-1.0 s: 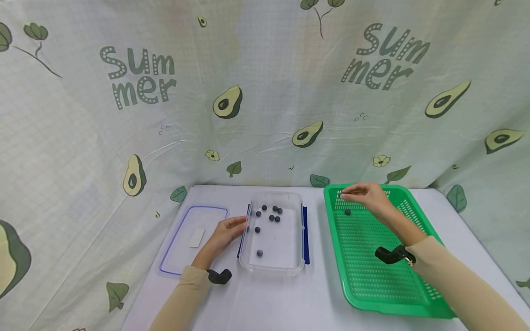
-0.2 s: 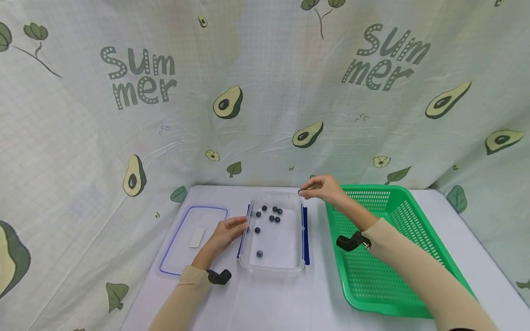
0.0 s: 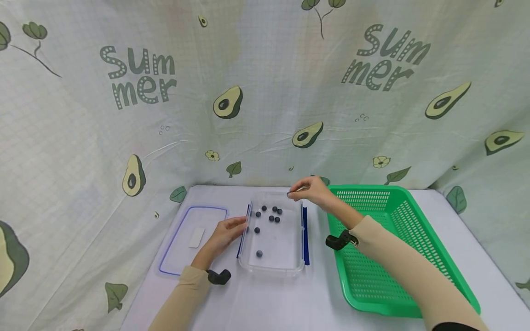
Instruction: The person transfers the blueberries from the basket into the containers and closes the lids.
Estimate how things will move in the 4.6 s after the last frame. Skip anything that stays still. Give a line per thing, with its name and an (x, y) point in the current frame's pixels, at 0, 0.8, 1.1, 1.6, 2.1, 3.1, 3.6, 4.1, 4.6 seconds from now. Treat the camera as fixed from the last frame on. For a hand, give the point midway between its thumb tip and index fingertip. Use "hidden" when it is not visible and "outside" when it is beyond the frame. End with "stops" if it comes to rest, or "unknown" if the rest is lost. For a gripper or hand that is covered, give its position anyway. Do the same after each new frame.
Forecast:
dark blueberry: (289, 195) (266, 211) (265, 216) (267, 244) stops
right hand: (291, 196) (269, 212) (266, 217) (266, 220) (275, 211) (315, 196) (336, 197) (351, 203) (355, 208)

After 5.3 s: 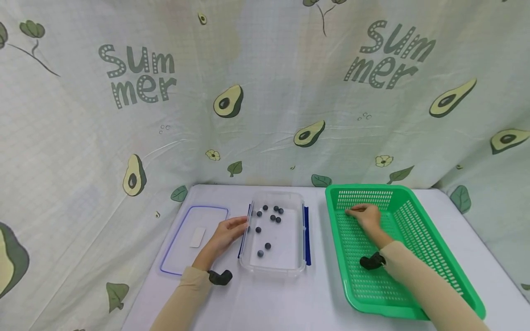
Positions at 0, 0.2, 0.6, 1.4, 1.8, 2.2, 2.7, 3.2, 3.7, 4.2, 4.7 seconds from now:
dark blueberry: (348, 212) (348, 213) (350, 212) (354, 201) (349, 196) (341, 195) (330, 195) (317, 195) (297, 198) (285, 208) (282, 220)
right hand: (353, 212) (353, 212) (355, 212) (358, 201) (353, 196) (346, 194) (334, 194) (322, 196) (301, 199) (289, 210) (285, 221)

